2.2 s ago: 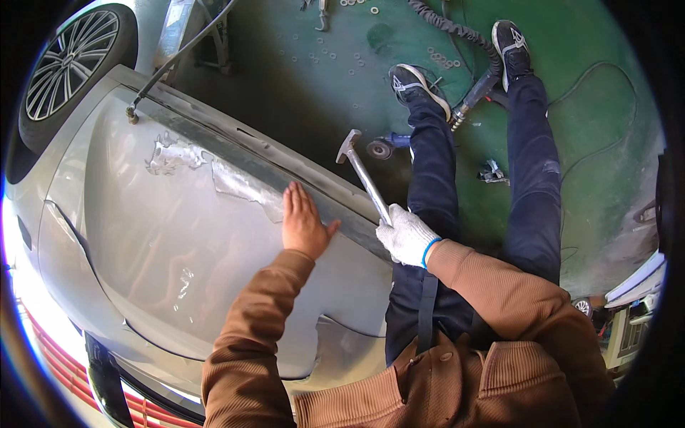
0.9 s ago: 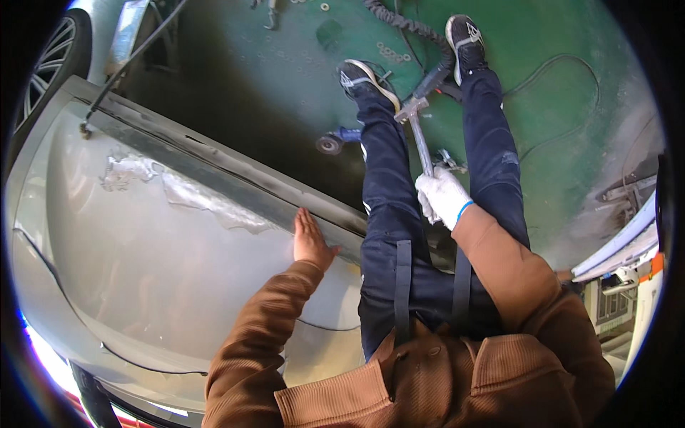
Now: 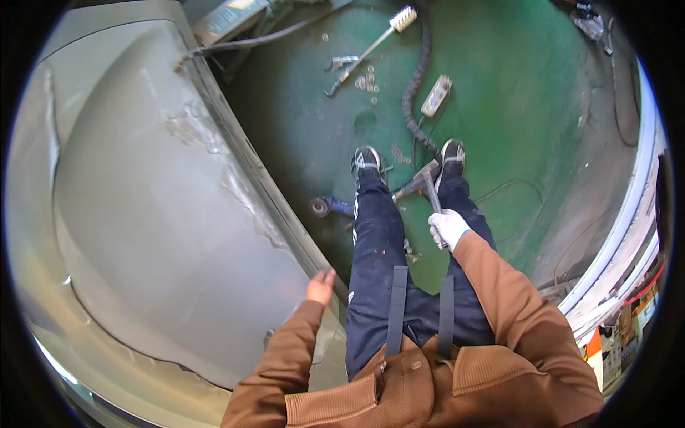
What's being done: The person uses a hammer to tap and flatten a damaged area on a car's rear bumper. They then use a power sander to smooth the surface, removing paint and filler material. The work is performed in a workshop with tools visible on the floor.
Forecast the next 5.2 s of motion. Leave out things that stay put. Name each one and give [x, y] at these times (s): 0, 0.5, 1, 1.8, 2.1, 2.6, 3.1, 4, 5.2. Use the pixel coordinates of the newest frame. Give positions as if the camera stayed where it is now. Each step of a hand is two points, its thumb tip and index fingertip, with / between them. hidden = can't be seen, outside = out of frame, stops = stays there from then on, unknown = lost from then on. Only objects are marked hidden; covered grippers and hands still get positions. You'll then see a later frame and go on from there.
metal body hammer: [432, 196] [432, 135] [463, 136] [400, 142] [400, 149] stops
left hand: [334, 270]/[329, 270] [328, 238]/[328, 234] [418, 214]/[419, 209] [389, 196]/[393, 190] [344, 185]/[348, 179] [356, 197]/[360, 194] [355, 190]/[356, 188] [348, 189]/[345, 183] [337, 169]/[350, 163]
right hand: [430, 218]/[432, 222] [427, 163]/[430, 168] [461, 167]/[476, 178] [420, 135]/[425, 133] [362, 90]/[355, 84] unknown

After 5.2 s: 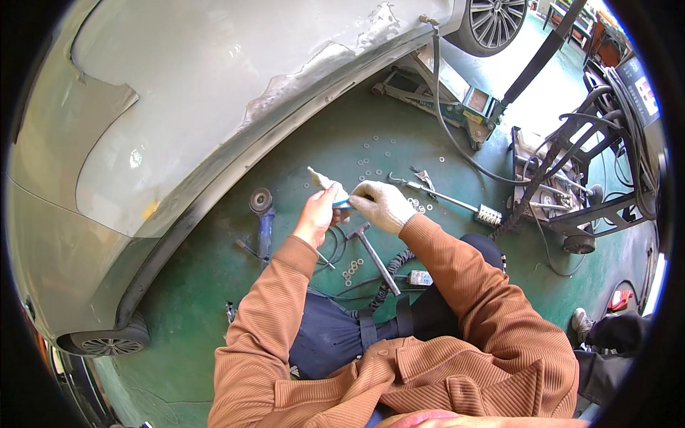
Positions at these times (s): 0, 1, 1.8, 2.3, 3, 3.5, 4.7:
left hand: [336, 182]/[346, 197] [334, 194]/[331, 187] [346, 192]/[348, 198] [331, 168]/[346, 183] [345, 164]/[347, 150] [297, 153]/[327, 156] [317, 164]/[332, 161]
right hand: [353, 200]/[356, 196] [357, 189]/[358, 189] [347, 203]/[353, 196] [347, 217]/[351, 210] [340, 209]/[345, 202] [310, 266]/[309, 260] [323, 237]/[326, 233]

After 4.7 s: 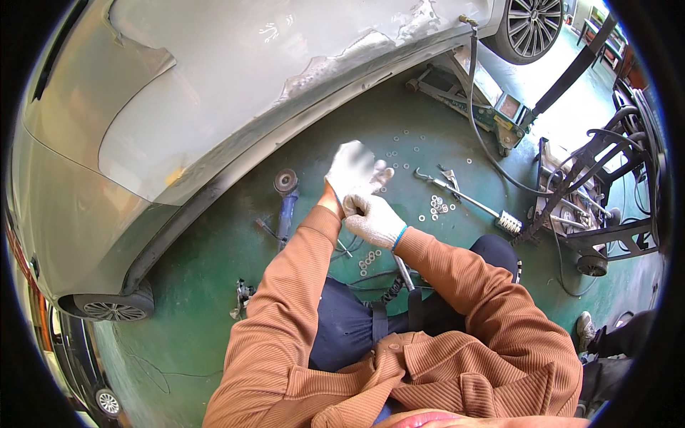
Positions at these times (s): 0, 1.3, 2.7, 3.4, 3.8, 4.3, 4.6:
metal body hammer: [402, 270] [403, 250] [322, 167] [210, 196] [194, 176] [206, 176] [238, 187]
left hand: [349, 150]/[363, 149] [228, 105]/[177, 96] [223, 142]/[178, 128] [188, 179]/[148, 169] [194, 178]/[150, 167] [188, 176]/[148, 168] [169, 167]/[127, 163]
right hand: [348, 221]/[352, 218] [394, 256]/[403, 250] [296, 192]/[299, 183] [212, 206]/[222, 190] [211, 188]/[223, 177] [216, 188]/[231, 178] [237, 192]/[250, 180]

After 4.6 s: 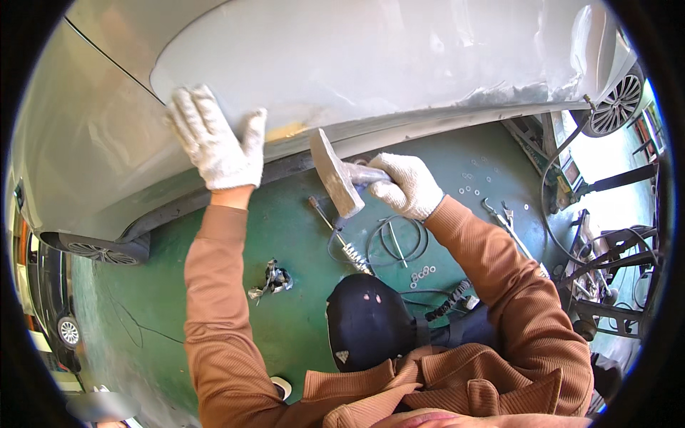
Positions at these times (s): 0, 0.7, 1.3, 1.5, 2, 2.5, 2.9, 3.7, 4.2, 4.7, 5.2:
metal body hammer: [355, 173] [408, 188] [361, 180] [352, 153] [351, 175] [353, 178] [350, 178] [345, 175] [356, 164] [337, 158] [408, 160]
left hand: [265, 113]/[198, 84] [329, 72]/[241, 61] [353, 126]/[286, 111] [349, 127]/[280, 113] [342, 130]/[278, 120] [339, 129]/[279, 119] [345, 130]/[283, 118] [338, 131]/[285, 121] [338, 132]/[285, 120] [306, 126]/[245, 121] [304, 44]/[205, 71]
right hand: [364, 184]/[372, 170] [416, 203]/[412, 195] [380, 199]/[378, 181] [367, 181]/[370, 166] [360, 188]/[365, 171] [359, 184]/[363, 169] [359, 190]/[361, 174] [355, 187]/[359, 170] [364, 179]/[367, 165] [358, 180]/[363, 166] [408, 178]/[405, 178]

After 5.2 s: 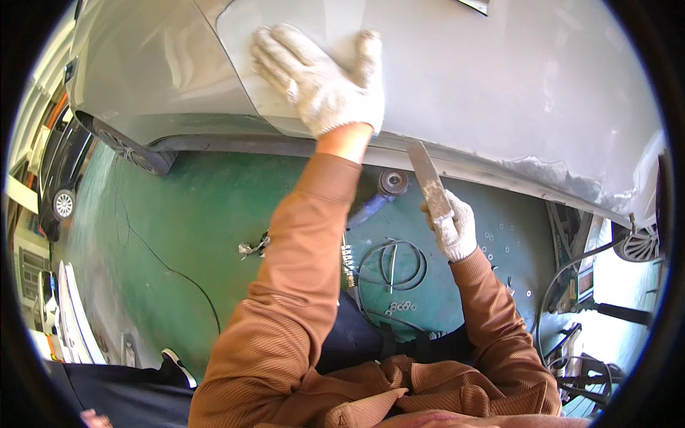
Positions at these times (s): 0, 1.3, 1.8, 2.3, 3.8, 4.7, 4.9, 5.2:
metal body hammer: [436, 193] [362, 171] [366, 173] [387, 157] [467, 138] [555, 160] [541, 160] [513, 149]
left hand: [375, 38]/[271, 29] [431, 164]/[399, 123] [418, 172]/[390, 133] [327, 87]/[270, 66] [432, 166]/[398, 122] [513, 176]/[525, 115] [484, 170]/[501, 109] [445, 148]/[436, 83]
right hand: [427, 210]/[426, 208] [379, 188]/[397, 170] [388, 189]/[403, 176] [399, 190]/[411, 183] [471, 174]/[465, 170] [546, 189]/[531, 190] [535, 187]/[523, 189] [515, 181]/[507, 179]

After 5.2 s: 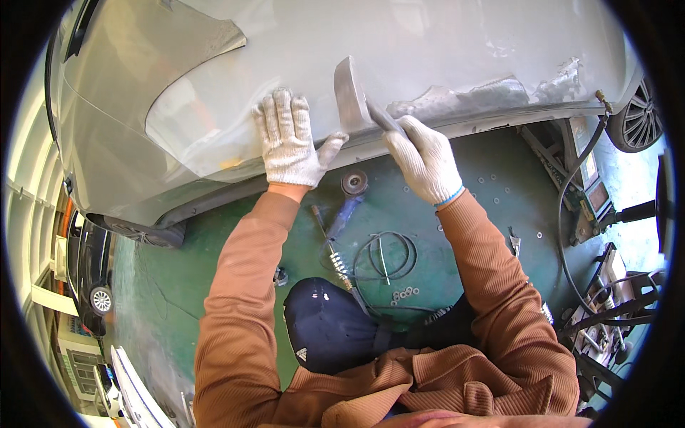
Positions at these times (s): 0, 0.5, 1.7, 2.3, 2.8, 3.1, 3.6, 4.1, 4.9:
metal body hammer: [372, 110] [337, 113] [332, 139] [335, 141] [338, 135] [332, 125] [303, 130] [354, 113] [429, 91]
left hand: [341, 140]/[298, 97] [327, 148]/[281, 113] [330, 158]/[320, 106] [329, 159]/[312, 111] [283, 92]/[248, 48] [278, 97]/[247, 55] [291, 98]/[257, 63] [321, 60]/[285, 13] [357, 122]/[331, 74]
right hand: [385, 137]/[390, 139] [360, 138]/[366, 141] [363, 154]/[368, 154] [363, 150]/[369, 158] [366, 151]/[374, 152] [364, 139]/[370, 145] [340, 146]/[352, 154] [377, 140]/[380, 149] [428, 122]/[421, 135]

